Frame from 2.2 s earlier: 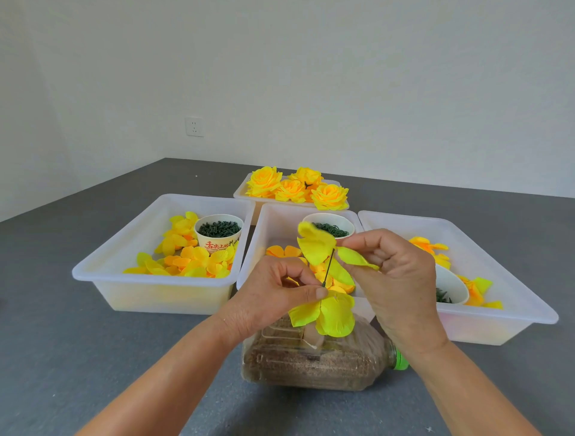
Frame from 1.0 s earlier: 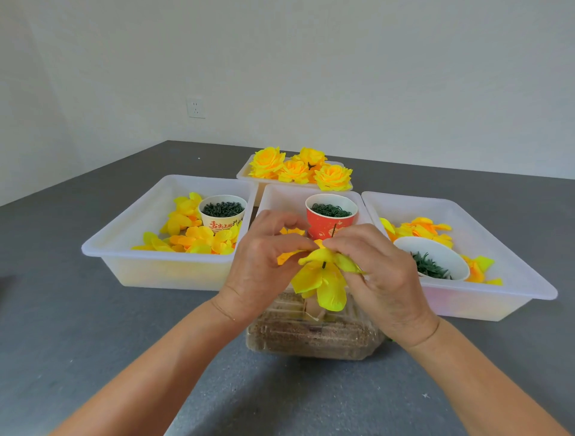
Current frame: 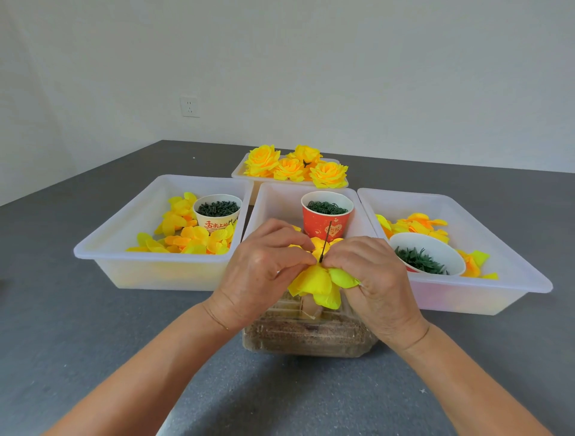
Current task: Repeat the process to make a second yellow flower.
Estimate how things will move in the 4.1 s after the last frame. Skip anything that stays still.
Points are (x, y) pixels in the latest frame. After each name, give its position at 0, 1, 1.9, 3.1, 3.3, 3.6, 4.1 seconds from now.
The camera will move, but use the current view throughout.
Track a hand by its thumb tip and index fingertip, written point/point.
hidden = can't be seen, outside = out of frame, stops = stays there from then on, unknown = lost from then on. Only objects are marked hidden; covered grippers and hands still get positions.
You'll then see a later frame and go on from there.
left hand: (310, 256)/(314, 259) (308, 271)/(313, 265) (287, 287)/(285, 301) (287, 286)/(284, 299) (287, 288)/(282, 299) (315, 260)/(315, 249) (315, 242)/(320, 223)
right hand: (330, 262)/(325, 262) (329, 266)/(323, 264) (331, 266)/(325, 265) (310, 268)/(312, 262) (310, 273)/(315, 270) (313, 269)/(312, 265) (315, 272)/(310, 260)

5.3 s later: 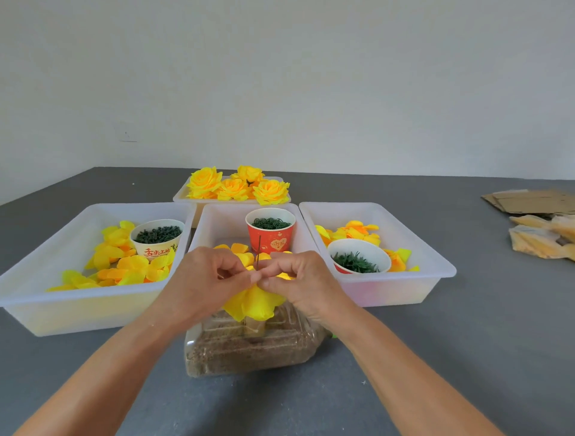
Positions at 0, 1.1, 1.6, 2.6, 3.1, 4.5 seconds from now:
yellow fabric petal layer: hidden hidden hidden (324, 227) (325, 223) (340, 196)
left hand: (259, 277)/(247, 287) (262, 280)/(259, 281) (246, 259)/(256, 256) (280, 241)/(288, 240) (278, 242)/(286, 241) (280, 228)/(284, 229)
right hand: (260, 283)/(257, 276) (264, 278)/(259, 271) (302, 229)/(298, 224) (331, 221)/(328, 223) (323, 223)/(339, 224) (351, 193)/(357, 196)

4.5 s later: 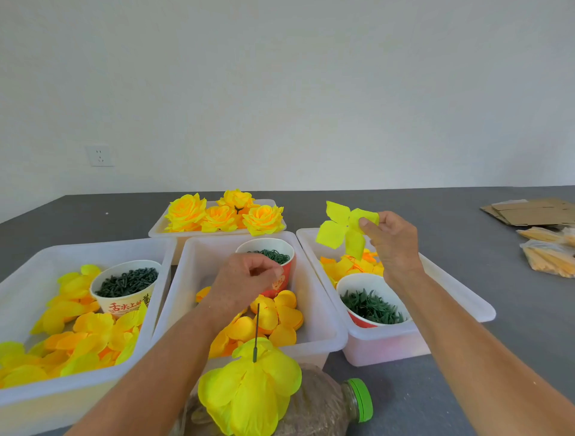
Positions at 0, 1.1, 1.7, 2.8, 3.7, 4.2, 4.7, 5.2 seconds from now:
yellow fabric petal layer: (348, 227) (269, 246) (263, 271) (270, 267) (263, 290) (256, 299) (248, 322) (256, 339)
left hand: (278, 270)/(284, 272) (255, 254)/(249, 232) (240, 269)/(231, 262) (244, 281)/(236, 247) (265, 324)/(258, 335) (263, 327)/(258, 337) (237, 322)/(216, 282) (223, 333)/(233, 322)
right hand: (360, 221)/(369, 226) (289, 239)/(283, 241) (300, 247)/(293, 265) (280, 256)/(278, 254) (268, 292)/(264, 285) (259, 300)/(250, 287) (274, 305)/(255, 301) (268, 331)/(264, 312)

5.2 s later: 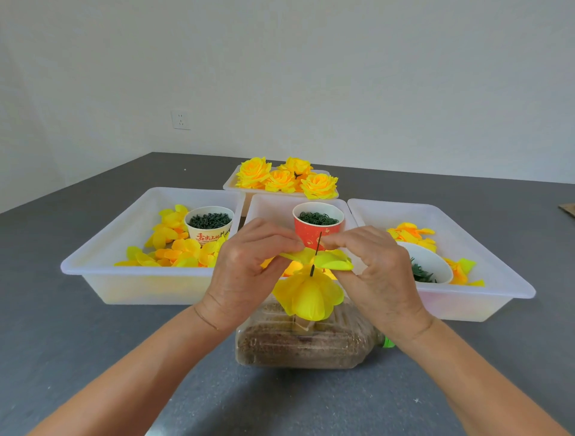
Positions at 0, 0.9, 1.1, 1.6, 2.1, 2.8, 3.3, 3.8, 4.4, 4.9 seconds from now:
yellow fabric petal layer: (316, 259) (315, 276) (314, 277) (312, 282) (312, 287) (314, 286) (310, 292) (310, 298) (313, 297) (316, 295)
left hand: (293, 250)/(301, 244) (295, 273)/(299, 265) (286, 276)/(299, 268) (283, 278)/(297, 273) (284, 280)/(296, 277) (285, 282)/(297, 279) (311, 265)/(312, 263) (318, 276)/(320, 278) (322, 269)/(311, 285) (323, 273)/(317, 283)
right hand: (325, 257)/(324, 242) (328, 271)/(323, 263) (328, 275)/(320, 266) (337, 282)/(317, 269) (345, 279)/(318, 274) (336, 260)/(317, 264) (299, 277)/(304, 276) (306, 285)/(311, 275) (309, 289)/(318, 285) (386, 237)/(383, 240)

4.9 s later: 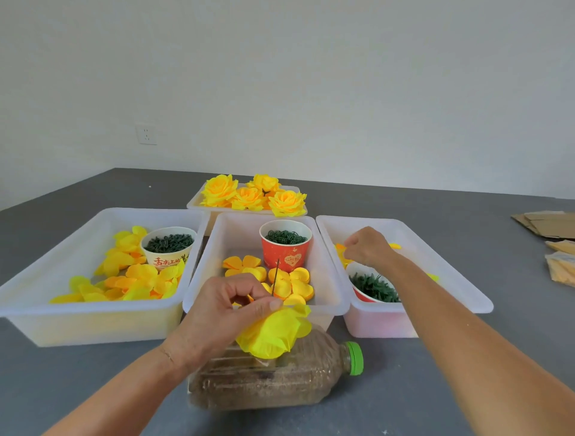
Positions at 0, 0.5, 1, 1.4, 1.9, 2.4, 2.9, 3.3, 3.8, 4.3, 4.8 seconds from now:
yellow fabric petal layer: hidden hidden hidden hidden (344, 251) (372, 228) (338, 215) (308, 224) (268, 248) (275, 259) (272, 282)
right hand: (352, 255)/(349, 258) (350, 264)/(351, 260) (343, 268)/(341, 264) (345, 267)/(347, 266) (334, 250)/(342, 250) (372, 225)/(385, 223) (338, 217)/(342, 202) (309, 230)/(313, 216) (273, 253)/(275, 241) (277, 267)/(276, 252) (285, 272)/(272, 265)

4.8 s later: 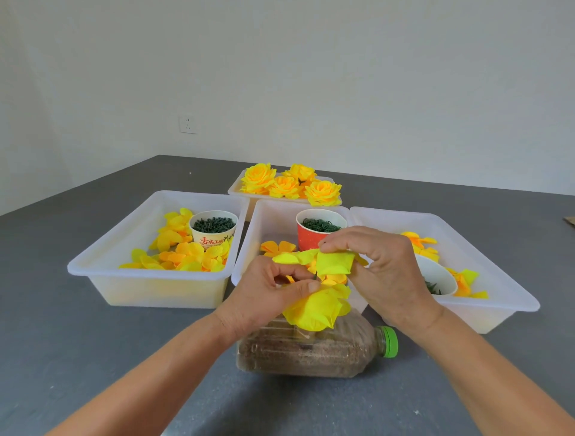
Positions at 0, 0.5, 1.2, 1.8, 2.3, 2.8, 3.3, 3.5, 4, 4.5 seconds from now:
yellow fabric petal layer: (320, 262) (317, 275) (321, 277) (321, 280) (321, 279) (321, 286) (320, 288) (320, 288) (319, 284) (318, 291)
left hand: (318, 284)/(322, 284) (302, 290)/(310, 277) (299, 294)/(306, 259) (296, 280)/(308, 253) (303, 278)/(312, 260) (304, 274)/(307, 278) (305, 271)/(304, 274) (306, 271)/(305, 272) (301, 278)/(308, 260) (309, 270)/(309, 272)
right hand: (332, 254)/(321, 246) (323, 270)/(318, 264) (326, 277)/(316, 265) (322, 276)/(317, 270) (320, 277)/(317, 274) (322, 278)/(320, 275) (322, 279)/(320, 273) (322, 279)/(320, 275) (329, 279)/(321, 266) (341, 278)/(322, 276)

